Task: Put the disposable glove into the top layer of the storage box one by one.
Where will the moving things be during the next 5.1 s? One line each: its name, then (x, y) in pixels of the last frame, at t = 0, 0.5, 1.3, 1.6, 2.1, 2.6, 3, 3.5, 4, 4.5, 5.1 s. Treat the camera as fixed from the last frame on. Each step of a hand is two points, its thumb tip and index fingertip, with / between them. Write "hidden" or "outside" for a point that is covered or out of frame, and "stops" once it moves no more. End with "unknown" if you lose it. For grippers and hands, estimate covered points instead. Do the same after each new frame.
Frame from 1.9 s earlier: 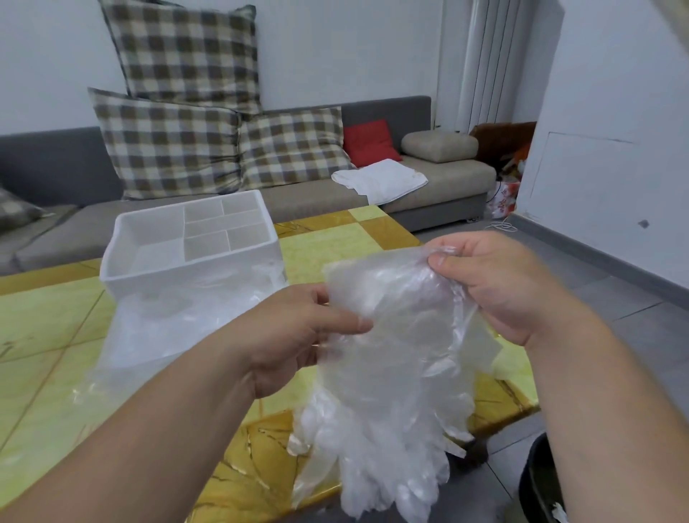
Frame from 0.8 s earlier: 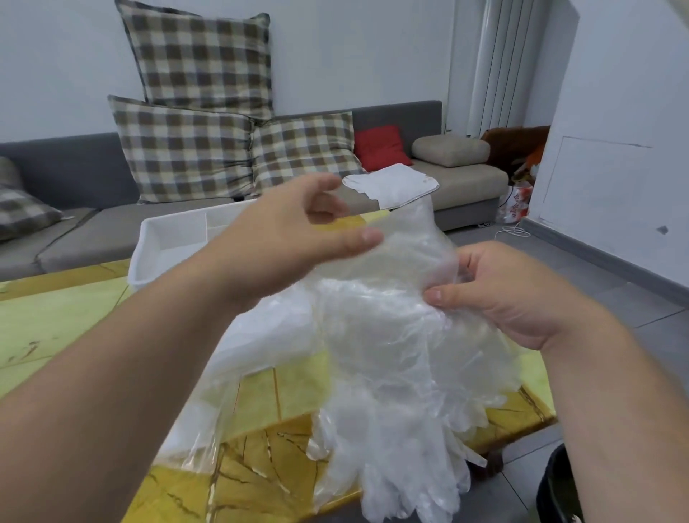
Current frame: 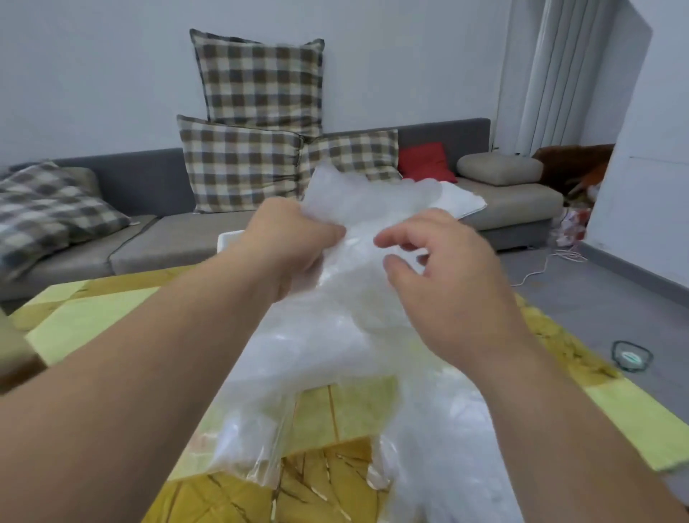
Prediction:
clear disposable plastic glove: (366, 270) (295, 300) (295, 334) (296, 342) (298, 341) (306, 349) (294, 343) (304, 337) (315, 334) stops
left hand: (345, 234)/(339, 233) (267, 305)/(261, 317) (272, 334)/(292, 320) (269, 346)/(281, 342) (284, 341)/(292, 325) (296, 356)/(306, 321) (254, 343)/(271, 324) (279, 372)/(273, 330) (279, 317)/(281, 304) (317, 342)/(315, 319) (425, 423)/(434, 390)
right hand: (392, 253)/(376, 239) (333, 331)/(317, 336) (317, 355)/(291, 320) (323, 329)/(315, 326) (324, 346)/(315, 337) (327, 338)/(299, 341) (323, 350)/(294, 322) (329, 318)/(336, 319) (338, 303)/(332, 314) (360, 380)/(341, 370) (490, 382)/(498, 388)

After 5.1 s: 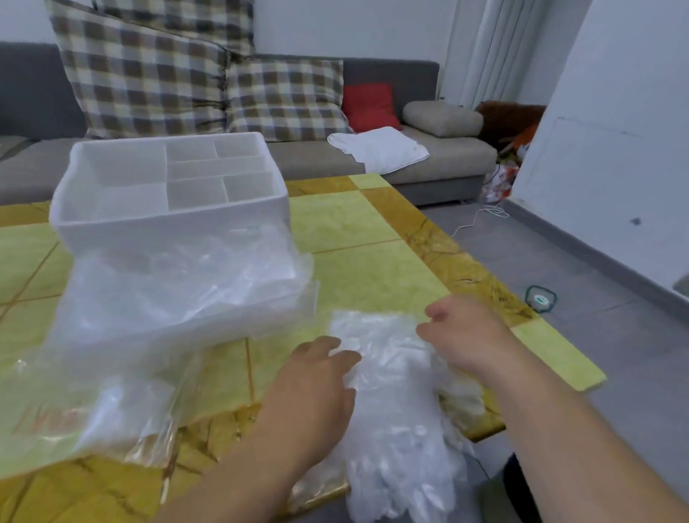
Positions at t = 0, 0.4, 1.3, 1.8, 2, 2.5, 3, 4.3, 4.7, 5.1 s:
clear disposable plastic glove: (390, 399) (398, 391) (395, 362) (395, 368) (391, 363) (400, 364) (414, 365) (420, 355) (419, 353) (418, 322)
left hand: (355, 377)/(366, 340) (369, 387)/(359, 375) (352, 335)/(332, 306) (360, 333)/(353, 338) (355, 334)/(366, 331) (372, 322)/(376, 321) (359, 306)/(374, 317) (359, 279)/(361, 330) (381, 296)/(384, 320) (374, 270)/(371, 296)
right hand: (425, 329)/(432, 335) (407, 338)/(428, 342) (422, 319)/(427, 315) (421, 327)/(416, 312) (409, 331)/(412, 281) (418, 319)/(417, 316) (431, 331)/(425, 321) (443, 326)/(434, 303) (442, 314)/(436, 306) (472, 265)/(461, 241)

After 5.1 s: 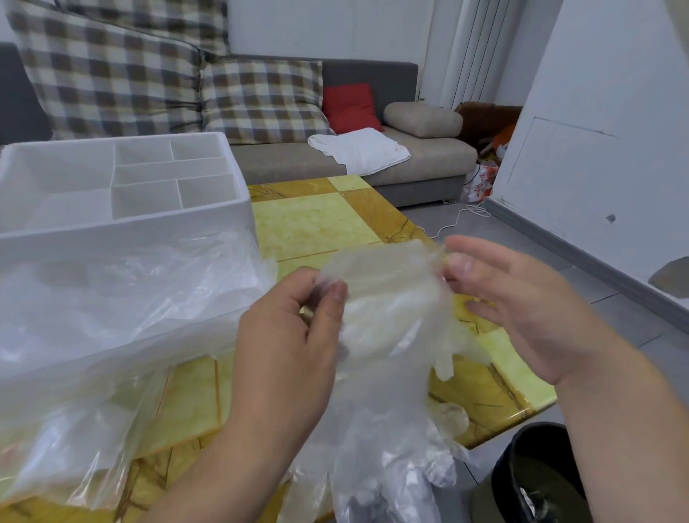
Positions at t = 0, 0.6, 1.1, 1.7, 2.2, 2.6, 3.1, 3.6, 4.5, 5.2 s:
clear disposable plastic glove: (385, 340) (389, 346) (419, 349) (429, 391) (412, 419) (424, 457) (419, 464) (412, 461) (432, 414) (411, 403)
left hand: (340, 280)/(338, 308) (346, 276)/(355, 298) (373, 337)/(367, 334) (370, 325)/(391, 340) (370, 349)/(379, 381) (375, 391)/(360, 419) (373, 403)/(355, 428) (375, 401)/(351, 426) (392, 351)/(406, 357) (373, 335)/(388, 353)
right hand: (445, 271)/(436, 245) (411, 314)/(396, 276) (451, 269)/(442, 272) (434, 314)/(430, 324) (427, 316)/(426, 330) (402, 334)/(401, 334) (372, 347)/(364, 327) (367, 360)/(372, 353) (424, 339)/(418, 339) (439, 274)/(423, 290)

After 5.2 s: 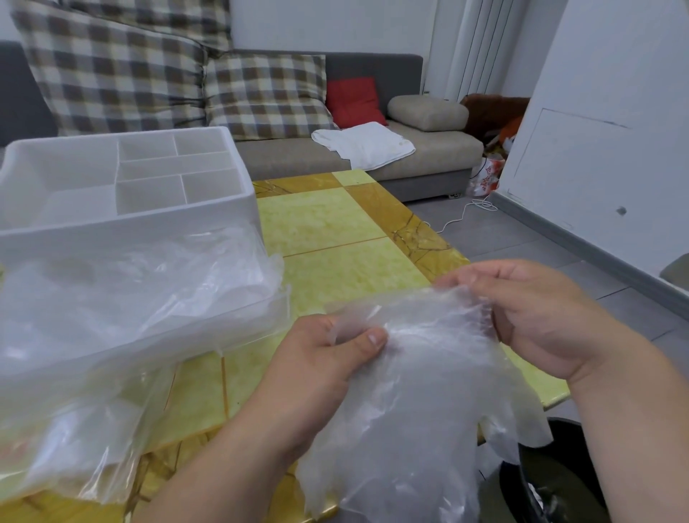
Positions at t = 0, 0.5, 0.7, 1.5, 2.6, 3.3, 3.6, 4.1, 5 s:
clear disposable plastic glove: (420, 399) (419, 386) (422, 389) (409, 391) (260, 219) (169, 267) (152, 290) (202, 300) (212, 304)
left hand: (381, 330)/(396, 348) (389, 318)/(351, 261) (371, 317)/(387, 314) (384, 317)/(402, 331) (172, 123)/(158, 154) (7, 280)/outside outside (119, 304)/(159, 256) (153, 335)/(181, 277)
right hand: (448, 268)/(431, 284) (450, 329)/(439, 313) (456, 328)/(439, 312) (442, 305)/(432, 304) (279, 114)/(275, 55) (186, 293)/(140, 268) (192, 310)/(164, 299) (170, 288)/(164, 267) (200, 274)/(177, 286)

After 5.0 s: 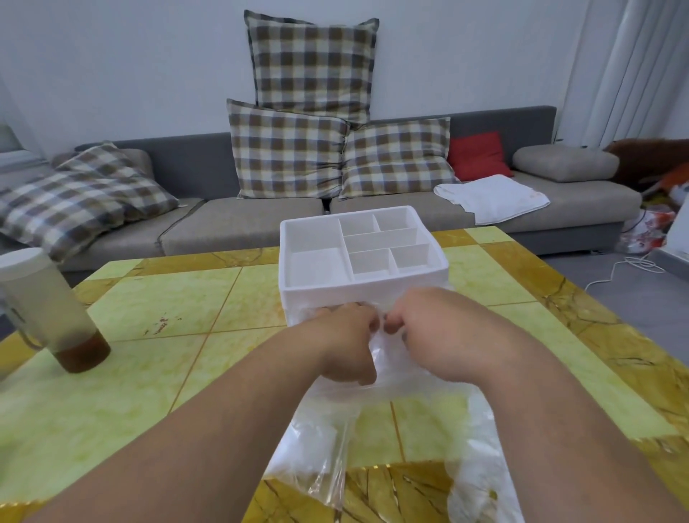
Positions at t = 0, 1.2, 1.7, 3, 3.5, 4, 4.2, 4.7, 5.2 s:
clear disposable plastic glove: (388, 350) (400, 344) (398, 340) (369, 336) stops
clear disposable plastic glove: hidden hidden hidden (561, 492) (558, 465) (559, 437) (561, 450) (561, 471) (566, 479)
left hand: (367, 373)/(379, 328) (366, 382)/(378, 330) (363, 378)/(374, 327) (511, 454)/(508, 409) (522, 443)/(474, 376) (510, 403)/(469, 376) (505, 388)/(506, 402) (510, 396)/(516, 411) (504, 393)/(510, 397)
right hand: (416, 332)/(390, 338) (458, 351)/(385, 304) (466, 406)/(424, 386) (593, 428)/(624, 444) (546, 420)/(556, 415) (559, 379)/(566, 374) (562, 393)/(562, 382) (572, 406)/(555, 386) (575, 417)/(564, 379)

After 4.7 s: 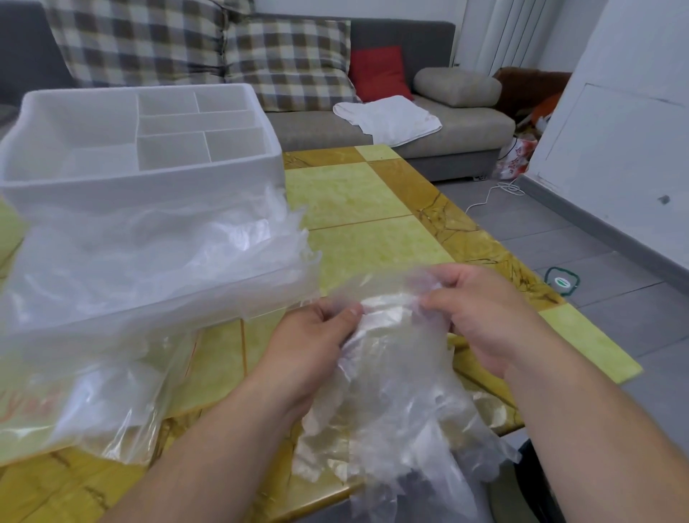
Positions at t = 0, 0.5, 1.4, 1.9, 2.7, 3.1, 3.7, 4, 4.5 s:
clear disposable plastic glove: (396, 372) (401, 379) (400, 376) (407, 380) (415, 396) (415, 399) (412, 392) (417, 393) (422, 384)
left hand: (360, 306)/(365, 321) (354, 303)/(361, 307) (353, 304)/(362, 308) (358, 309)/(369, 311) (373, 304)/(382, 323) (374, 312)/(382, 325) (363, 312)/(361, 274) (375, 320)/(367, 304) (392, 333)/(372, 289)
right hand: (419, 308)/(405, 290) (421, 318)/(416, 282) (427, 296)/(425, 264) (423, 280)/(408, 269) (421, 286)/(394, 297) (405, 306)/(405, 312) (390, 316)/(405, 313) (403, 312)/(414, 311) (419, 313)/(432, 304)

